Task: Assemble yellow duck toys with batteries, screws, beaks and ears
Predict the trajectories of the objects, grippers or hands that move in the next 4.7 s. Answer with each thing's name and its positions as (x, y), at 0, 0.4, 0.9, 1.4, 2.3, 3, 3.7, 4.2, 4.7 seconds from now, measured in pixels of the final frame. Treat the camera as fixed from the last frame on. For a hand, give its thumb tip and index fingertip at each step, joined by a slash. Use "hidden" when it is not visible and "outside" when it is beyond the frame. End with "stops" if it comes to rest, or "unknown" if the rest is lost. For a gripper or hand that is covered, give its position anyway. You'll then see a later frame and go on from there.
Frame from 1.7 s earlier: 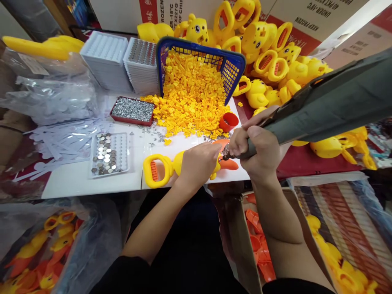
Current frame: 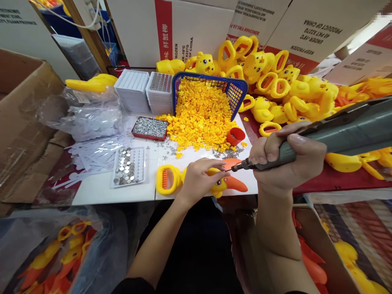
grey electric screwdriver: (325, 137) (320, 139) (327, 126) (297, 117) (301, 136) (389, 169) (351, 163) (346, 164) (337, 163)
yellow duck toy with orange beak: (196, 180) (195, 180) (195, 178) (195, 179) (196, 181) (199, 171) stops
left hand: (230, 173)/(227, 167) (228, 172)/(226, 167) (236, 183)/(229, 158) (232, 181)/(227, 153) (232, 184)/(224, 153) (204, 179)/(224, 166) (162, 158)/(163, 156) (160, 156)/(162, 158) (159, 156)/(162, 160)
right hand: (288, 134)/(283, 139) (285, 137)/(281, 139) (273, 128)/(275, 134) (239, 134)/(247, 136) (239, 158)/(240, 151) (361, 162)/(354, 158) (330, 157)/(329, 146) (328, 155)/(324, 150) (320, 155)/(319, 149)

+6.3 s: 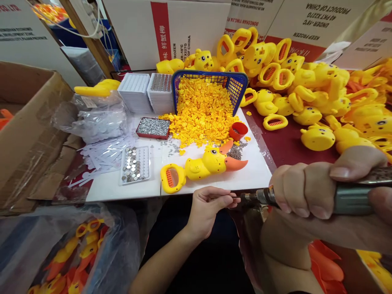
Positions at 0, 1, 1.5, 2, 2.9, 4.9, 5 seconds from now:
grey electric screwdriver: (349, 196) (325, 129) (302, 119) (287, 111) (345, 125) hidden hidden
left hand: (237, 197)/(229, 194) (232, 174)/(218, 149) (230, 174)/(219, 150) (232, 174)/(219, 149) (169, 152)/(170, 151) (226, 187)/(220, 185) (227, 187)/(222, 186)
right hand: (384, 185)/(342, 177) (287, 125)/(288, 130) (259, 118)/(266, 125) (244, 134)/(244, 134) (308, 127)/(302, 129) unknown

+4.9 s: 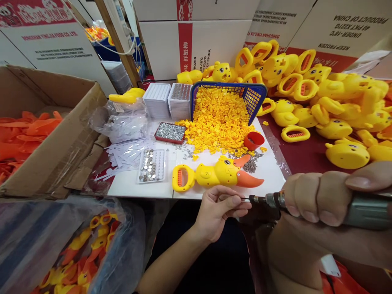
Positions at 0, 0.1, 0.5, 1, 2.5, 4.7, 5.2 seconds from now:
grey electric screwdriver: hidden hidden (359, 210) (352, 208) (309, 118) hidden hidden
yellow duck toy with orange beak: (211, 176) (211, 176) (211, 176) (211, 176) (208, 177) (169, 239) (145, 241)
left hand: (242, 198)/(235, 195) (242, 198)/(236, 196) (243, 200)/(238, 198) (244, 201)/(238, 199) (245, 187)/(230, 161) (170, 287)/(187, 232) unknown

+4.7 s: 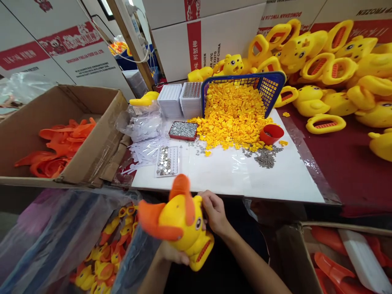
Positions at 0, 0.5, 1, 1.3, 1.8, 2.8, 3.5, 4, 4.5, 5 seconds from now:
yellow duck toy with orange beak: (184, 227) (163, 229) (149, 223) (120, 221) (107, 224) (158, 198) (215, 187) (219, 192) stops
white plastic strip with round end: hidden hidden hidden hidden hidden (198, 155) (276, 155) (267, 172) (262, 176) (271, 207)
right hand: (203, 197)/(198, 207) (186, 206)/(194, 224) (180, 204)/(189, 221) (163, 199)/(163, 216) (137, 180)/(142, 166) (200, 162)/(198, 166) (274, 160)/(268, 160) (239, 179)/(234, 180) (240, 180)/(234, 183) (246, 184)/(240, 180)

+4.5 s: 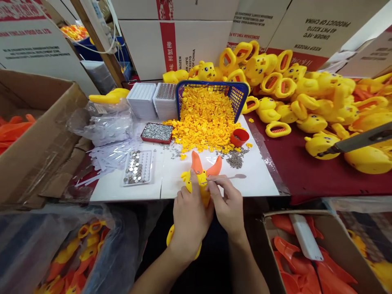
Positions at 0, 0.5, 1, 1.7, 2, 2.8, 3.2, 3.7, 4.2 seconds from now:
yellow duck toy with orange beak: (195, 196) (195, 195) (197, 197) (198, 202) stops
white plastic strip with round end: (231, 177) (238, 206) (226, 212) (220, 199) (224, 192) (219, 192) (206, 213) (186, 203) (185, 203)
left hand: (203, 194)/(190, 174) (205, 196)/(193, 172) (203, 196)/(196, 172) (196, 191)/(190, 172) (185, 176)/(185, 189) (192, 170)/(183, 155) (198, 172)/(183, 159) (195, 171)/(180, 161) (193, 172)/(175, 160)
right hand: (212, 182)/(207, 186) (217, 186)/(212, 182) (214, 191)/(205, 186) (211, 185)/(204, 186) (211, 187)/(206, 187) (209, 185)/(201, 185) (205, 188)/(201, 190) (196, 186)/(207, 162) (198, 189)/(203, 159)

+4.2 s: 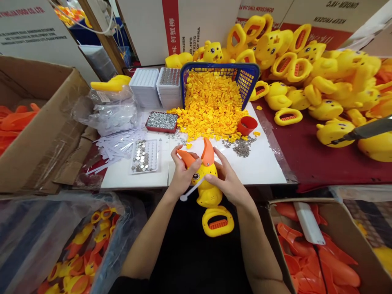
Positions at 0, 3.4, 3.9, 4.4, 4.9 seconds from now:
yellow duck toy without beak: hidden hidden (136, 231) (127, 242) (134, 239)
right hand: (207, 175)/(210, 148) (148, 157)/(147, 163) (147, 154)/(147, 159) (146, 152)/(144, 156) (148, 181)/(142, 184)

